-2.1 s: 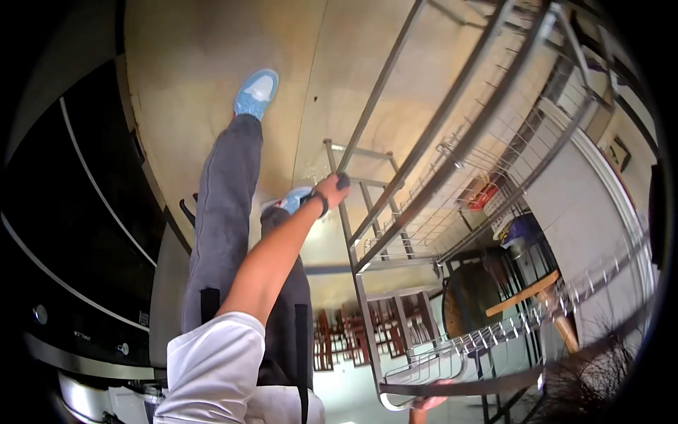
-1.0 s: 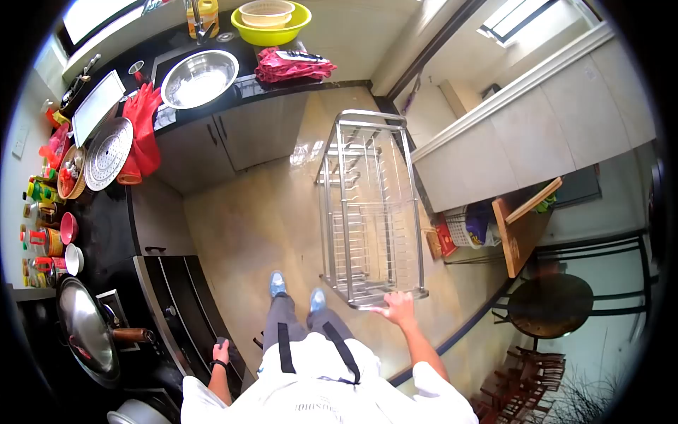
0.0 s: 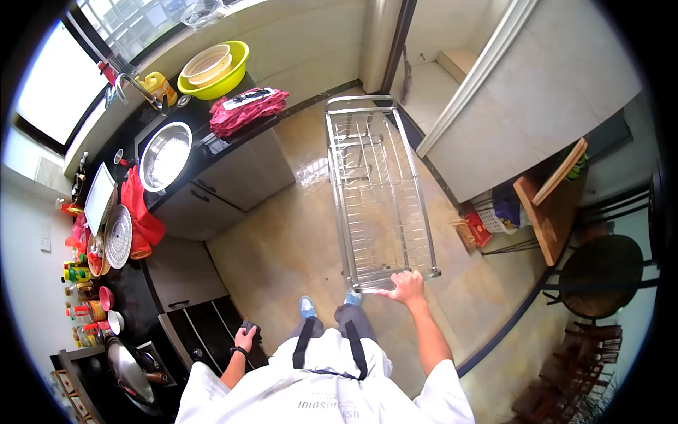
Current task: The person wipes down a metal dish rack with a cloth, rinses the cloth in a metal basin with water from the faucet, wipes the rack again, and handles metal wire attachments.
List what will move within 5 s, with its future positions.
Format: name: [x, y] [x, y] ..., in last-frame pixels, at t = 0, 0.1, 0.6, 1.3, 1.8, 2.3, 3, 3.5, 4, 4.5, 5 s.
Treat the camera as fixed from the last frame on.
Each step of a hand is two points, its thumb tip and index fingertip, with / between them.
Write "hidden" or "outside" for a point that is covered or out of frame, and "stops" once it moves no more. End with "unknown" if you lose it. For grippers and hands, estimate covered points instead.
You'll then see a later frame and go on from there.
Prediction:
large steel dish rack: [379, 193] [380, 192] [371, 195] [351, 180] stops
dark gray cloth: [251, 330] [253, 321] [170, 243] [167, 161] [170, 160] [162, 148] [163, 143] [164, 135] [183, 126] [199, 142] [191, 144]
stainless steel basin: [165, 156] [165, 156] [165, 156] [165, 156] [165, 156] [161, 150] [149, 148] [160, 150] [124, 121] [119, 123] [91, 188]
left hand: [256, 327]/[253, 332] [258, 320]/[253, 324] [168, 239]/[161, 238] [172, 162]/[163, 159] [170, 151]/[164, 151] [135, 158]/[136, 165] [141, 166]/[136, 168] [144, 157]/[138, 165] [125, 124]/[122, 110] [115, 136]/[113, 123] [93, 205]/[82, 196]
right hand: [377, 294]/[400, 286] [378, 291]/[400, 284] [370, 295]/[390, 289] [323, 225]/[323, 215] [167, 151]/[167, 146] [158, 166]/[153, 147] [154, 150]/[159, 149] [161, 133]/[162, 135] [179, 122]/[178, 123] [191, 138]/[194, 142] [181, 144]/[186, 146]

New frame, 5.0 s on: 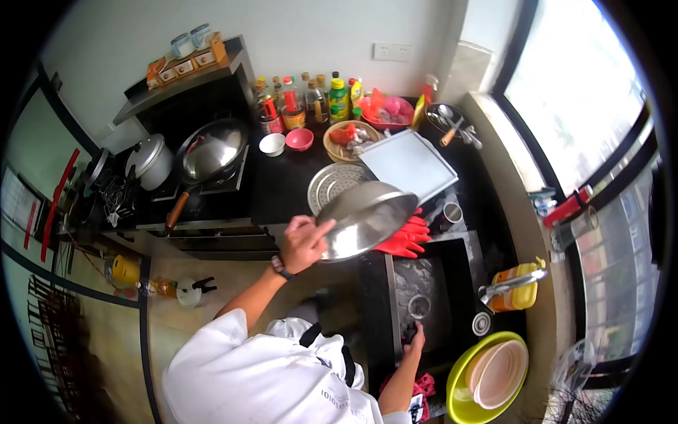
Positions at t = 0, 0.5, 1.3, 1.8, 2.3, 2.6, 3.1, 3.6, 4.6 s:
dark gray cloth: [410, 333] [401, 325] [375, 306] hidden hidden hidden hidden hidden [334, 288]
stainless steel basin: [362, 220] [252, 199] [282, 176] stops
left hand: [319, 234]/[332, 220] [226, 212]/[214, 199] [235, 238]/[237, 240] [226, 365]/[227, 369] [194, 351]/[189, 349] [169, 361]/[162, 358] [152, 351]/[149, 349] [105, 299]/[103, 294] [104, 192]/[104, 185]
right hand: [417, 321]/[413, 324] [421, 314]/[422, 317] [383, 310]/[397, 310] [379, 305]/[391, 302] [332, 300]/[343, 293] [289, 306]/[300, 298] [185, 275]/[191, 273] [123, 208]/[129, 205] [122, 221]/[130, 218]

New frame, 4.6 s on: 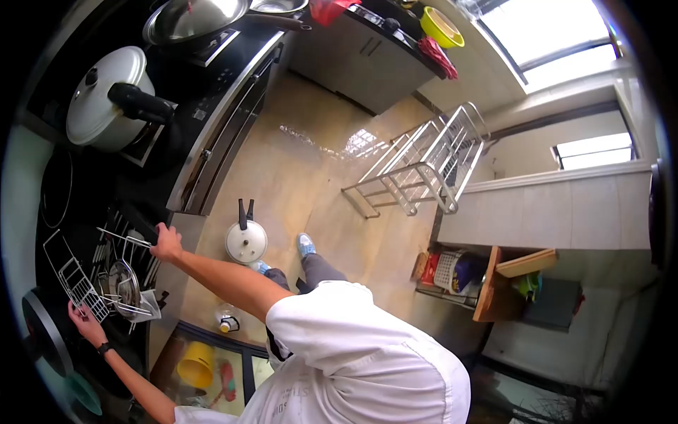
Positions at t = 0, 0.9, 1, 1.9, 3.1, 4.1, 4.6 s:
black-edged drain tray with steel utensils: [129, 265] [127, 274] [128, 271] [411, 237] [501, 134] [500, 132] [515, 137]
wire basket attachment: [76, 278] [88, 269] [89, 270] [387, 145] [488, 108] [489, 119] [492, 132]
left hand: [82, 304]/[71, 298] [79, 303]/[70, 286] [76, 303]/[68, 286] [378, 183]/[376, 159] [481, 109]/[488, 100] [494, 113]/[494, 108] [497, 122]/[495, 119]
right hand: [154, 248]/[156, 224] [176, 258]/[174, 248] [180, 260]/[179, 252] [413, 273]/[413, 269] [505, 162]/[502, 160] [493, 136]/[496, 132] [488, 150]/[489, 148]

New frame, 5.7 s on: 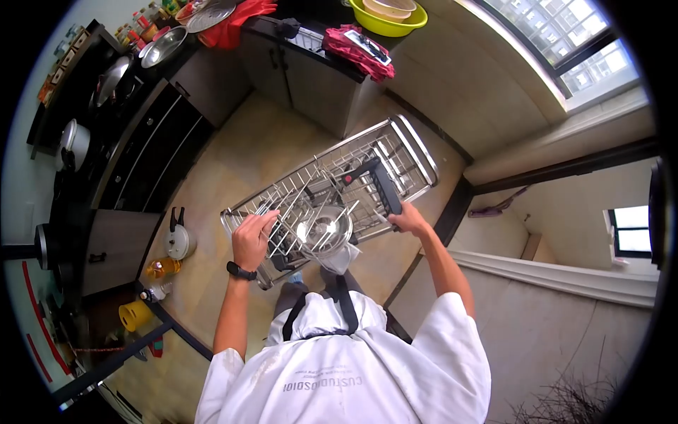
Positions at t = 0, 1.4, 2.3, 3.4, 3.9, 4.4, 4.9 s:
black-edged drain tray with steel utensils: [334, 217] [356, 250] [330, 214] stops
wire basket attachment: [278, 228] [328, 259] [315, 241] [300, 250] [310, 257] [314, 267] [309, 279]
wire loop holder attachment: hidden hidden [349, 246] [345, 256] [351, 255] [347, 263] [346, 276]
left hand: [275, 220]/[275, 214] [343, 279]/[354, 272] [336, 257]/[348, 248] [319, 283]/[320, 278] [333, 249]/[340, 244] [333, 261]/[336, 253] [327, 275]/[329, 268]
right hand: [390, 218]/[392, 213] [394, 265]/[397, 260] [353, 246]/[350, 243] [352, 269]/[350, 263] [358, 264]/[356, 260] [358, 277]/[357, 271] [354, 297]/[352, 289]

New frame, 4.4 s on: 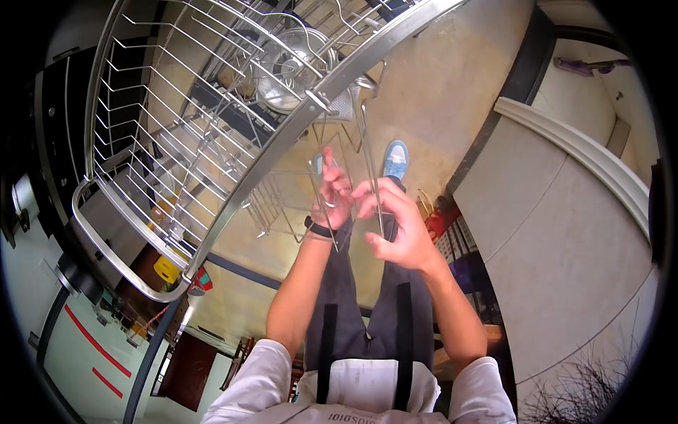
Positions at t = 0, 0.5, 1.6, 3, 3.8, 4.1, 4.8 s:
wire basket attachment: [273, 201] [267, 233] [327, 355] [109, 301] [130, 300] [143, 299] [151, 294]
wire loop holder attachment: [347, 180] [350, 214] [405, 339] [130, 331] [100, 284] [113, 290] [114, 272]
left hand: [318, 169]/[326, 148] [313, 205]/[317, 185] [245, 313]/[246, 293] [140, 337]/[144, 334] [114, 302]/[116, 297] [122, 306]/[124, 301] [121, 289]/[119, 278]
right hand: [370, 241]/[368, 217] [367, 285]/[361, 265] [406, 399]/[403, 401] [149, 356]/[140, 349] [154, 341]/[161, 326] [164, 330]/[176, 314] [166, 322]/[166, 312]

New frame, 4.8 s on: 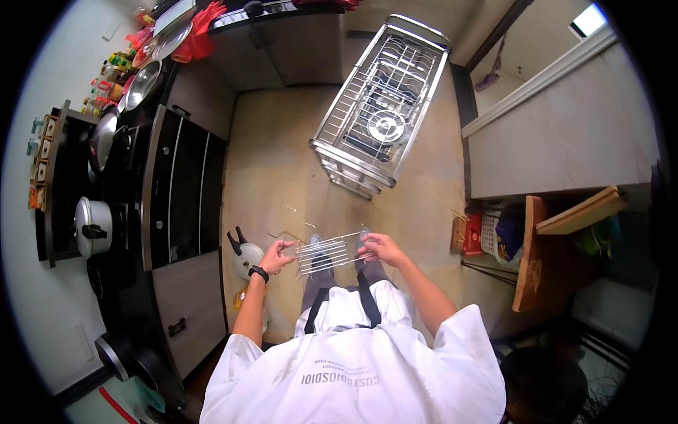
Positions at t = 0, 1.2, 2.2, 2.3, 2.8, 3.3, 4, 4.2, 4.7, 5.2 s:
wire basket attachment: [328, 254] [339, 180] stops
wire loop holder attachment: [291, 235] [242, 272] [348, 271] [373, 280] [474, 236] [441, 229] [310, 275] [292, 268] [271, 238] [348, 249]
left hand: [293, 255]/[290, 246] [242, 277]/[245, 279] [335, 288]/[322, 286] [361, 287]/[347, 286] [457, 249]/[444, 247] [430, 248]/[417, 252] [305, 295]/[304, 303] [286, 288]/[285, 295] [264, 268]/[263, 272] [328, 275]/[319, 276]
right hand: [365, 243]/[361, 240] [367, 191]/[369, 190] [420, 318]/[424, 310] [426, 325]/[429, 318] [446, 318]/[452, 310] [462, 274]/[462, 264] [360, 200]/[364, 197] [361, 198]/[366, 195] [359, 220]/[363, 220] [383, 245]/[378, 238]

